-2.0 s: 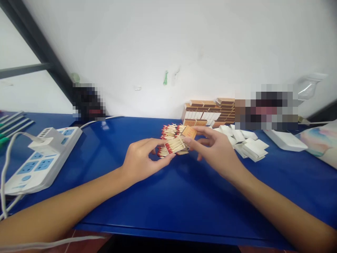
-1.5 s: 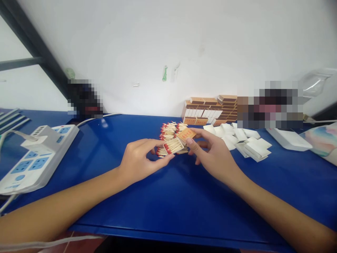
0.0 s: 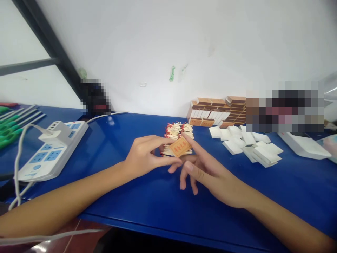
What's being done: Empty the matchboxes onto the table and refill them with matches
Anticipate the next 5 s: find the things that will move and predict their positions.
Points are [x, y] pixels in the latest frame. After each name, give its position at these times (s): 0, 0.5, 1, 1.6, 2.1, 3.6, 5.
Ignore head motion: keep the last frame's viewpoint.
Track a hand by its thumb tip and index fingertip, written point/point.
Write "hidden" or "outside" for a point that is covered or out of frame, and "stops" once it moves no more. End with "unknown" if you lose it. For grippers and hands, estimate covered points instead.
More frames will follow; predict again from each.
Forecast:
orange matchbox sleeve: [180, 147] [178, 112] [183, 116] stops
white matchbox tray: [215, 132] [215, 132] [212, 131] [210, 130] [183, 170] [184, 162] [184, 162]
left hand: [179, 160]/[175, 141] [176, 116]/[176, 111] [178, 112]/[178, 113] [167, 142]/[170, 139] [182, 185]/[177, 166] [181, 169]/[176, 158] [184, 171]/[178, 158]
right hand: [184, 161]/[183, 132] [191, 144]/[190, 130] [203, 136]/[204, 139] [211, 134]/[212, 137] [192, 164]/[189, 164] [196, 154]/[200, 158] [184, 171]/[199, 170]

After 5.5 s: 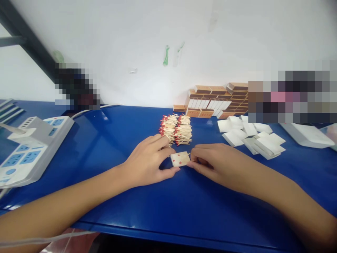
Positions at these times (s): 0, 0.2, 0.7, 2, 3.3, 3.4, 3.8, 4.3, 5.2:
white matchbox tray: [180, 159] [180, 159] [181, 159] [181, 151] [181, 157] [182, 156] [182, 157] [189, 183] [184, 163]
small bunch of red-tipped matches: [183, 159] [185, 159] [185, 160] [182, 150] [181, 162] [182, 161] [182, 162] [185, 171] [185, 171]
left hand: [179, 167]/[174, 156] [178, 166]/[174, 155] [178, 167]/[175, 156] [178, 159]/[174, 149] [180, 163]/[178, 153] [180, 163]/[179, 153] [182, 165]/[178, 156] [182, 193]/[176, 176] [180, 171]/[172, 159]
right hand: [191, 161]/[202, 168] [194, 159]/[201, 166] [194, 157]/[200, 163] [185, 142]/[187, 143] [189, 161]/[187, 162] [187, 162]/[185, 159] [187, 165]/[190, 165] [177, 155]/[177, 155] [195, 138]/[191, 139]

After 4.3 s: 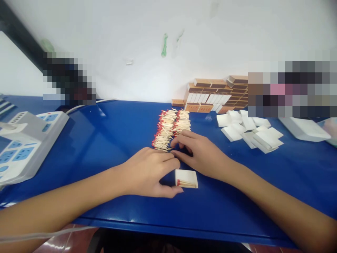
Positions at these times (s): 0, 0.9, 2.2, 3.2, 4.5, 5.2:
white matchbox tray: [186, 179] [182, 159] [183, 165] [179, 154] [183, 164] [181, 155]
small bunch of red-tipped matches: hidden hidden [181, 133] [180, 154] [183, 166] hidden
left hand: [180, 188]/[174, 172] [177, 166]/[170, 155] [177, 171]/[173, 160] [177, 161]/[171, 150] [178, 172]/[173, 159] [176, 164]/[170, 151]
right hand: [175, 151]/[174, 150] [193, 133]/[189, 134] [182, 129]/[181, 135] [182, 153]/[181, 154] [185, 139]/[187, 138] [187, 140]/[192, 142]

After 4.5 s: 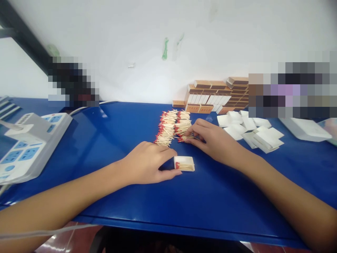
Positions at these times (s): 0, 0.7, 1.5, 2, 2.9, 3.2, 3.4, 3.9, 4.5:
white matchbox tray: [184, 164] [182, 154] [181, 156] [182, 157] [182, 156] [181, 155] [180, 157] [182, 157] [183, 160]
small bunch of red-tipped matches: [184, 138] [185, 140] [182, 156] [182, 157] hidden hidden hidden hidden hidden
few red-tipped matches: hidden hidden hidden hidden [186, 141] [183, 152] [180, 156] [181, 155] hidden
left hand: [180, 171]/[174, 159] [178, 163]/[172, 151] [178, 163]/[171, 153] [178, 164]/[172, 153] [178, 164]/[171, 154] [178, 164]/[171, 153] [178, 164]/[171, 154] [178, 165]/[172, 153] [178, 168]/[174, 156]
right hand: [186, 140]/[189, 139] [189, 140]/[193, 142] [187, 154]/[189, 157] [187, 148]/[189, 152] [192, 141]/[195, 144] [187, 150]/[189, 153] [182, 155]/[186, 156] [188, 152]/[193, 156] [190, 149]/[192, 152]

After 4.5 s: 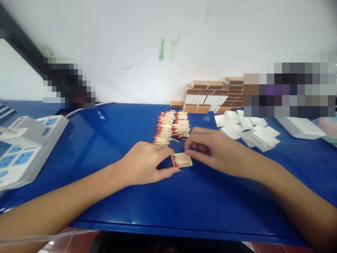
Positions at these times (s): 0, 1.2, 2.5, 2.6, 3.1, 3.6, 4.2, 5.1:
right hand: [189, 149]/[190, 152] [189, 141]/[192, 142] [185, 153]/[189, 158] [186, 149]/[189, 153] [190, 141]/[193, 144] [191, 146]/[194, 149] outside/[170, 250] [183, 194]/[181, 197]

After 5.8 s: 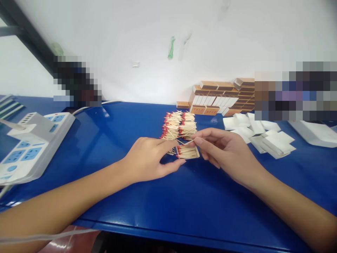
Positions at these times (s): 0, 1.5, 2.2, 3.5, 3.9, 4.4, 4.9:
white matchbox tray: [188, 151] [187, 162] [184, 163] [186, 160] [183, 134] [182, 136] [177, 137]
orange matchbox sleeve: [245, 81] [245, 81] [245, 81] [245, 77] [206, 125] [201, 130] [200, 131]
few red-tipped matches: [189, 143] [187, 161] hidden hidden hidden hidden hidden
left hand: [182, 160]/[177, 148] [185, 171]/[177, 159] [185, 172]/[179, 160] [180, 170]/[176, 157] [176, 144]/[171, 131] [177, 147]/[173, 134] [167, 144]/[166, 133]
right hand: [194, 140]/[192, 143] [191, 164]/[192, 167] [189, 167]/[189, 171] [230, 80]/[249, 88] [193, 138]/[209, 123] [189, 143]/[195, 120] [194, 140]/[194, 120]

